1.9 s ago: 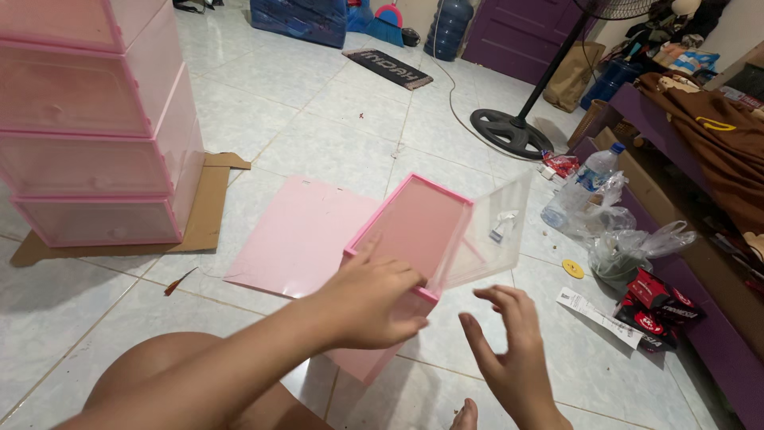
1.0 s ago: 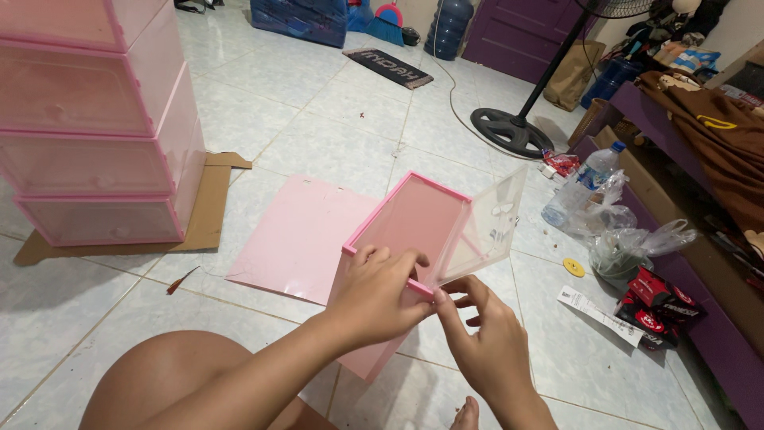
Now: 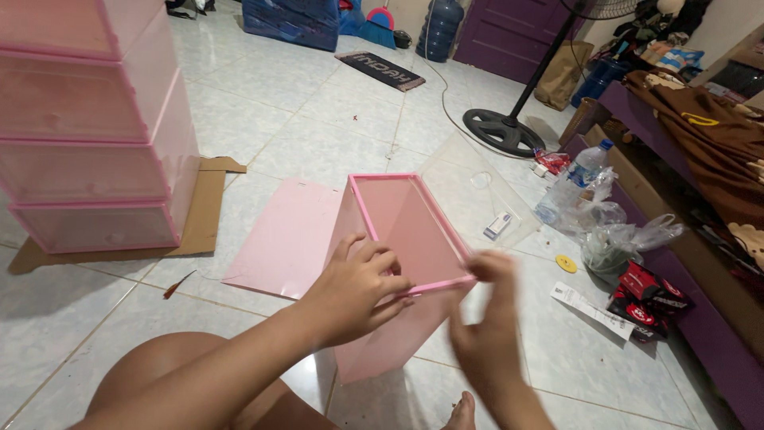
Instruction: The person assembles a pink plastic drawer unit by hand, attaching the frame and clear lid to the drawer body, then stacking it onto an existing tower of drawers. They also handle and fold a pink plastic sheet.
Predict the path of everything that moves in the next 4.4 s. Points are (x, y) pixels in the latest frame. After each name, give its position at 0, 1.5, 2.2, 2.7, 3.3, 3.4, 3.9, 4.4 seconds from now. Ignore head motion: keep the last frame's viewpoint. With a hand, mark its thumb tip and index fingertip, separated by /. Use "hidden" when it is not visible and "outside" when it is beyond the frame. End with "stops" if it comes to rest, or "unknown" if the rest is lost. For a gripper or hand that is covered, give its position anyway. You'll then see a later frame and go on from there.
pink plastic drawer box with frame and clear hinged lid: (400, 260) (405, 259) (407, 252) (419, 239) (415, 235) (415, 236) (413, 237) (408, 247)
left hand: (407, 305)/(402, 294) (345, 265)/(348, 252) (351, 266)/(347, 243) (357, 270)/(358, 247) (358, 202)/(360, 194) (356, 203)/(357, 196) stops
right hand: (455, 287)/(474, 261) (454, 301)/(450, 280) (446, 274)/(451, 282) (378, 256)/(389, 264) (389, 246)/(390, 260) (389, 247)/(390, 261) (389, 250)/(390, 258) (464, 192)/(482, 199)

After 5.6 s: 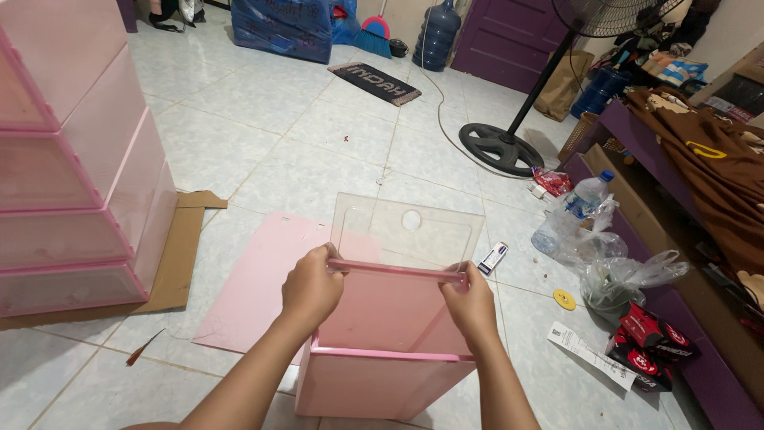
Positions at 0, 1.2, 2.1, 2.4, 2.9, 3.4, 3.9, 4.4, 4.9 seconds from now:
pink plastic drawer box with frame and clear hinged lid: (388, 322) (393, 329) (390, 329) (391, 329) (392, 329) (392, 327) (394, 324) (396, 324) (405, 320)
left hand: (337, 276)/(339, 270) (366, 283)/(356, 280) (368, 284)/(356, 272) (367, 285)/(352, 277) (362, 284)/(360, 270) (360, 282)/(355, 270) (352, 283)/(319, 246) (333, 280)/(327, 278) (337, 287)/(337, 282)
right hand: (443, 285)/(450, 277) (453, 297)/(440, 282) (442, 295)/(440, 278) (443, 295)/(439, 288) (446, 298)/(437, 282) (449, 297)/(437, 281) (453, 292)/(449, 283) (447, 294)/(474, 253) (332, 347)/(354, 303)

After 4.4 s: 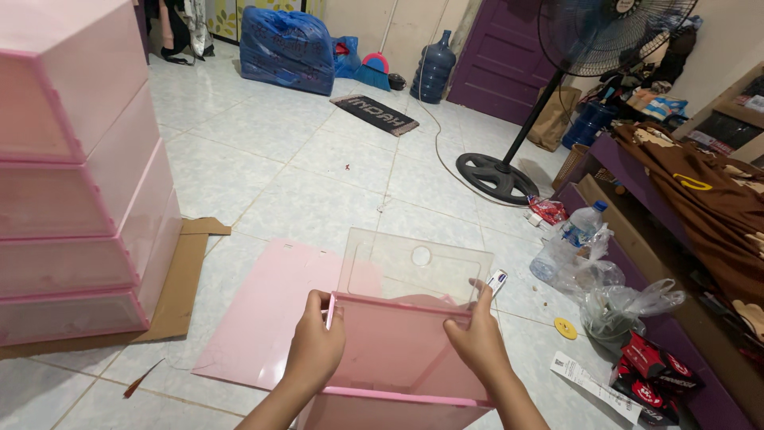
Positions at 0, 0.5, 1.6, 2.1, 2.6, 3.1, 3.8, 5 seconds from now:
pink plastic drawer box with frame and clear hinged lid: (401, 354) (410, 349) (409, 313) (405, 311) (411, 309) (410, 309) (418, 263) (444, 212)
left hand: (340, 309)/(334, 307) (344, 316)/(343, 310) (371, 355)/(349, 353) (360, 373)/(353, 347) (361, 360)/(361, 343) (355, 367)/(360, 346) (407, 286)/(415, 265) (452, 240)/(462, 219)
right hand: (451, 323)/(476, 282) (339, 378)/(360, 333) (375, 377)/(381, 362) (364, 360)/(370, 350) (367, 353)/(376, 351) (371, 353)/(380, 353) (433, 280)/(435, 280) (504, 268)/(497, 245)

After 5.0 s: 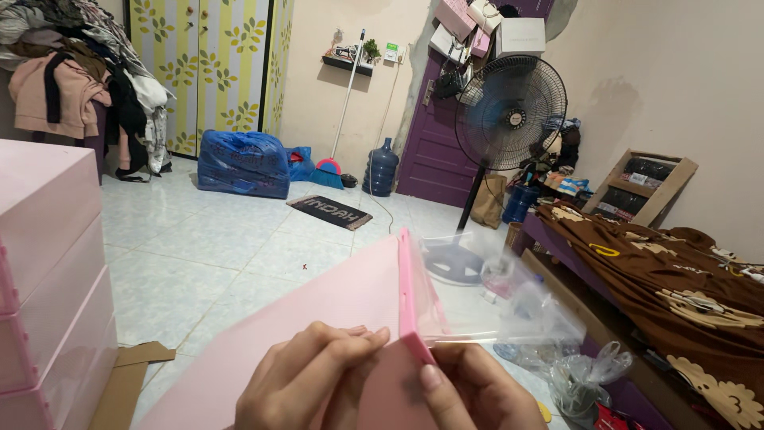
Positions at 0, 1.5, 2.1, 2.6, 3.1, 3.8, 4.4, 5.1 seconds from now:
pink plastic drawer box with frame and clear hinged lid: (370, 328) (392, 351) outside outside outside outside outside outside
left hand: (371, 356)/(374, 341) (360, 353)/(376, 339) outside outside (320, 427)/(330, 420) outside (307, 412)/(308, 418) (306, 395)/(309, 395)
right hand: (425, 365)/(420, 344) (412, 378)/(421, 342) outside outside outside outside outside/(407, 400) outside/(410, 427)

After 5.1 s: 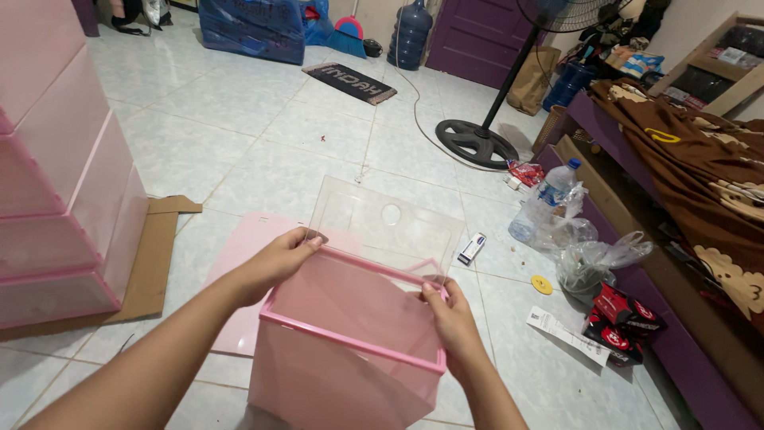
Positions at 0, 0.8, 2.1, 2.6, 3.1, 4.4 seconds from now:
left hand: (319, 241)/(323, 244) (316, 246)/(316, 250) (315, 285)/(312, 280) (317, 282)/(312, 270) (324, 283)/(321, 268) (331, 272)/(295, 256)
right hand: (427, 284)/(422, 280) (423, 294)/(422, 294) (413, 285)/(412, 285) (407, 281)/(408, 279) (410, 278)/(403, 284) (411, 280)/(411, 288)

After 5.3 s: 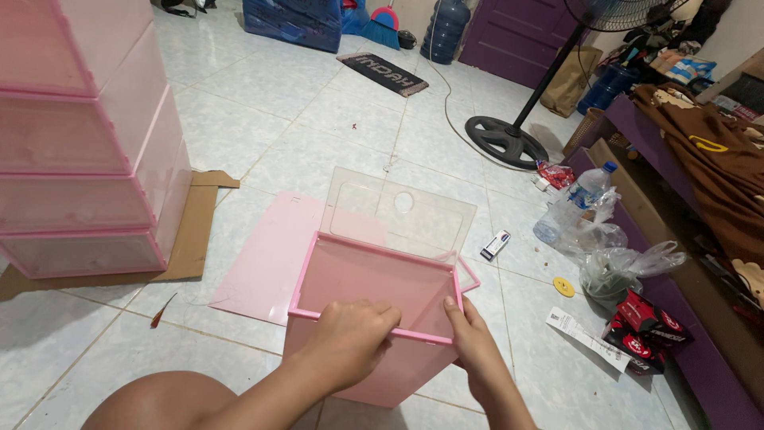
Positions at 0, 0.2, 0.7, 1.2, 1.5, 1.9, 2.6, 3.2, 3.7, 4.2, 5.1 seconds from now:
pink plastic drawer box with frame and clear hinged lid: (376, 301) (376, 302) (374, 301) (372, 301) (371, 300) (373, 300) (385, 278) (364, 281) stops
left hand: (386, 343)/(385, 332) (391, 355)/(382, 337) (392, 357)/(385, 339) (383, 358)/(378, 336) (367, 350)/(376, 341) (387, 353)/(381, 331) (341, 298)/(366, 285) (369, 358)/(367, 327) (380, 348)/(371, 325) (375, 348)/(374, 332) (376, 347)/(369, 321)
right hand: (449, 298)/(445, 296) (448, 300)/(442, 293) (459, 295)/(476, 278) (392, 349)/(403, 331) (398, 353)/(399, 331) (404, 344)/(409, 332) (397, 361)/(411, 339) (386, 361)/(394, 341) (388, 358)/(391, 337) (389, 362)/(394, 342) (395, 356)/(388, 324)

